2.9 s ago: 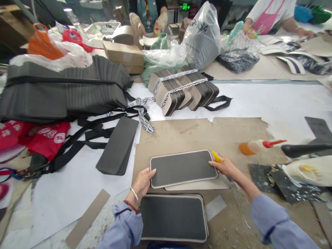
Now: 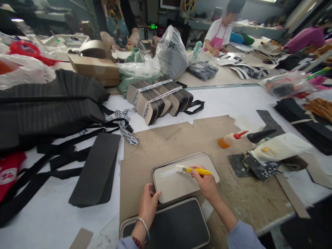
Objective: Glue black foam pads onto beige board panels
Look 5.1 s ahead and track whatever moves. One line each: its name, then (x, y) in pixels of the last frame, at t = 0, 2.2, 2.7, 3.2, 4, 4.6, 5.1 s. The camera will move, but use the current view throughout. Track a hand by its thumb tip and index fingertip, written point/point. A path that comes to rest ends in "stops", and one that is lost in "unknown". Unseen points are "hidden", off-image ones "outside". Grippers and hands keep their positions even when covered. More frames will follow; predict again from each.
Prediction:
yellow-handled glue brush: (193, 170) (275, 154) hidden hidden (172, 181) (177, 176) (210, 166)
beige board panel: (184, 179) (187, 170) (187, 170) (187, 170) (194, 171) (196, 171) (212, 169)
right hand: (192, 168)/(191, 168) (274, 155)/(271, 155) unknown

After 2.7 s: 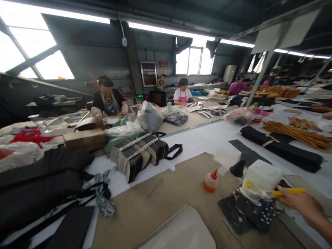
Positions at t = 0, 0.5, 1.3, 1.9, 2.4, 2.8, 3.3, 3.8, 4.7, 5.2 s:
yellow-handled glue brush: hidden hidden outside outside (188, 226) (173, 239) outside (156, 241) (196, 207) (204, 245)
beige board panel: (179, 234) (179, 234) (188, 237) (191, 237) (209, 228) (196, 234) (179, 243) (187, 245) outside hidden

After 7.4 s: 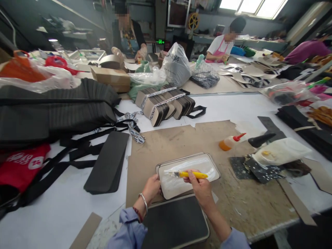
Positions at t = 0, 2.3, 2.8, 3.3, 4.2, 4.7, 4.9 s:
yellow-handled glue brush: (188, 175) hidden hidden (228, 189) (213, 165) stops
beige board panel: (188, 176) (188, 168) stops
black foam pad: (107, 162) hidden hidden (189, 204) (188, 175) (190, 172) (190, 172)

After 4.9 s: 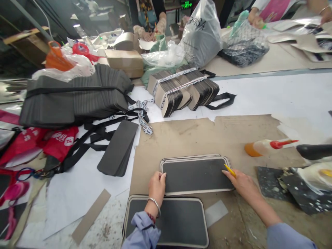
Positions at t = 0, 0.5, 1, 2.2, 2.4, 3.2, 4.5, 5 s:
yellow-handled glue brush: (230, 171) (230, 170) (237, 172) (230, 173) (228, 173) (228, 174) hidden (225, 215)
beige board panel: (197, 176) (197, 176) (198, 181) (190, 178) (190, 177) (190, 176) (171, 203) (159, 217)
black foam pad: (197, 175) (196, 175) (195, 179) (188, 176) (187, 176) (189, 175) (179, 191) (167, 206)
left hand: (164, 174)/(164, 180) (165, 174)/(163, 181) (167, 176)/(163, 178) (164, 173)/(161, 174) (163, 173)/(161, 174) (162, 171)/(162, 173) (131, 181)/(135, 180) (119, 205)/(122, 205)
right hand: (225, 172)/(229, 177) (225, 171)/(230, 176) (232, 173)/(234, 177) (221, 176)/(226, 179) (219, 177)/(225, 182) (220, 178)/(226, 185) unknown

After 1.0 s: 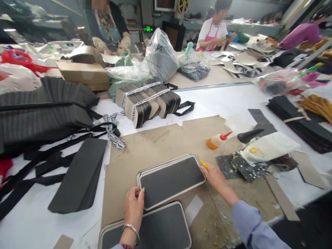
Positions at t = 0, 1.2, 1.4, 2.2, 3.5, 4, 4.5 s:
yellow-handled glue brush: (204, 165) (199, 167) (197, 168) (197, 169) hidden (196, 206) hidden
beige board panel: (172, 183) (165, 182) (164, 182) (164, 181) (142, 210) (135, 234) outside
black foam pad: (172, 183) (165, 182) (165, 182) (166, 181) (153, 195) (146, 219) (145, 238)
left hand: (143, 189)/(140, 192) (139, 187)/(138, 188) (139, 187)/(137, 188) (137, 184)/(138, 187) (97, 207)/(103, 205) (83, 245)/(88, 243) outside
right hand: (200, 167)/(203, 170) (192, 172)/(197, 174) (192, 174)/(196, 177) (192, 174)/(197, 179) unknown

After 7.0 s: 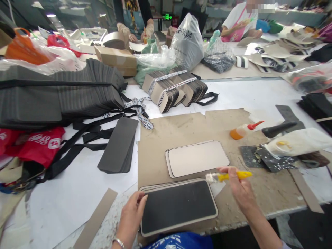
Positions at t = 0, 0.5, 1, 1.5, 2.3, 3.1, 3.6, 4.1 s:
yellow-handled glue brush: (228, 176) (191, 153) (234, 152) (191, 177) (226, 151) (199, 162) (187, 166) (174, 157)
left hand: (148, 197)/(147, 198) (174, 176)/(179, 171) (174, 174)/(177, 170) (172, 173)/(174, 168) (170, 174)/(174, 169) (129, 161)/(126, 156) (121, 162)/(116, 157) (120, 162)/(118, 157)
right hand: (229, 169)/(220, 173) (189, 149)/(190, 152) (232, 151)/(231, 152) (189, 176)/(186, 173) (220, 153)/(217, 151) (196, 163)/(194, 160) (183, 164)/(184, 163) (169, 156)/(171, 156)

